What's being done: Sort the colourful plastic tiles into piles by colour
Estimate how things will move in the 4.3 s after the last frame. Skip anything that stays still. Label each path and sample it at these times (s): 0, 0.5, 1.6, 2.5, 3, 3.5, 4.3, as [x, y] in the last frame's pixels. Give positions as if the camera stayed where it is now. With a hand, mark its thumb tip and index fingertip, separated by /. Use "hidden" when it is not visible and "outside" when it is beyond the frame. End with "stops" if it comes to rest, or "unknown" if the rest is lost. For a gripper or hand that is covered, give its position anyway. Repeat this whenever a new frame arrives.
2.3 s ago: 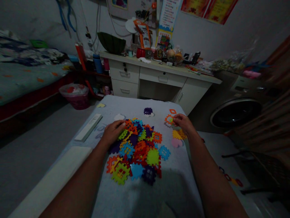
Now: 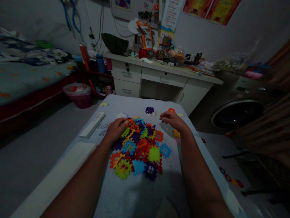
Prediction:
orange plastic tile: [159, 136] [158, 136] [178, 108] [176, 111] stops
right hand: [162, 119]/[161, 118] [162, 135]/[158, 132] [180, 110]/[179, 108] [154, 113]/[153, 109] [149, 113]/[150, 107] [152, 110]/[154, 106] [158, 129]/[153, 125]

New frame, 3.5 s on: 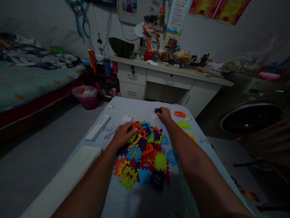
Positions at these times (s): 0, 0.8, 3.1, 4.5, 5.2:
purple plastic tile: [157, 134] [158, 133] [159, 113] stops
orange plastic tile: hidden hidden [156, 129] [175, 113] [175, 114]
right hand: [157, 113]/[159, 109] [164, 133]/[159, 129] [160, 132]/[156, 128] [176, 114]/[176, 110] [154, 129]/[152, 126]

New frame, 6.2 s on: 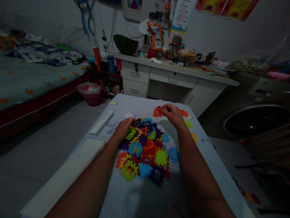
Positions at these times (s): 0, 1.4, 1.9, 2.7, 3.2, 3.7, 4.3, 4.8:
red-orange patterned tile: [159, 112] [179, 112] stops
purple plastic tile: hidden [159, 133] [159, 133] [165, 106] [163, 111] [160, 110] stops
left hand: [133, 117]/[136, 121] [136, 120]/[137, 122] stops

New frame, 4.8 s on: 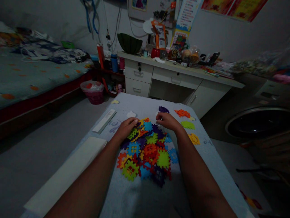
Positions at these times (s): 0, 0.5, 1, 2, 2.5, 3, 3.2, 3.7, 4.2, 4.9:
purple open-frame tile: hidden [160, 128] [167, 112] stops
yellow plastic tile: hidden hidden [142, 123] [142, 123] [141, 124] [142, 123] [142, 123] [145, 122] [170, 117] [192, 140]
right hand: [157, 123]/[156, 122] [160, 128]/[158, 126] [171, 113]/[170, 111] [149, 121]/[145, 118] [147, 125]/[142, 124] [147, 124]/[145, 125] [147, 126]/[145, 126] [149, 120]/[148, 121] [173, 111]/[170, 111] [191, 135]/[190, 135]

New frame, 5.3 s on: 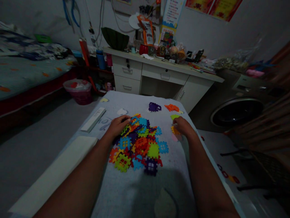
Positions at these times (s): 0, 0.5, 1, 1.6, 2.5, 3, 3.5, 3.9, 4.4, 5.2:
lime green open-frame tile: [153, 131] [152, 132] [152, 131] [159, 126] [175, 118] stops
purple window tile: hidden hidden hidden hidden hidden hidden [154, 132] [155, 131] [158, 113] [158, 107]
right hand: [175, 126]/[173, 125] [159, 135]/[153, 130] [155, 130]/[152, 129] [163, 123]/[162, 121] [180, 119]/[178, 119] [161, 124]/[160, 123] [155, 137]/[152, 132] [158, 137]/[153, 131] [157, 119]/[156, 114] [159, 109]/[159, 106]

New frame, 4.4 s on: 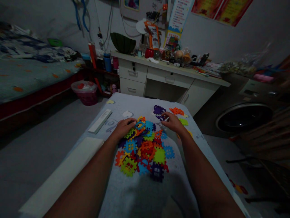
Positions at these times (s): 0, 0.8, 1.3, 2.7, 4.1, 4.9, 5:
purple window tile: [164, 117] [164, 110] [164, 111] [159, 110] hidden hidden hidden
purple plastic tile: hidden [153, 127] [153, 127] [153, 127] [160, 108] [157, 109] [157, 109]
right hand: [163, 123]/[162, 117] [164, 113]/[165, 110] [165, 114]/[164, 111] [160, 115]/[157, 110] [164, 111]/[162, 107] [158, 116]/[156, 109] [157, 115]/[154, 111]

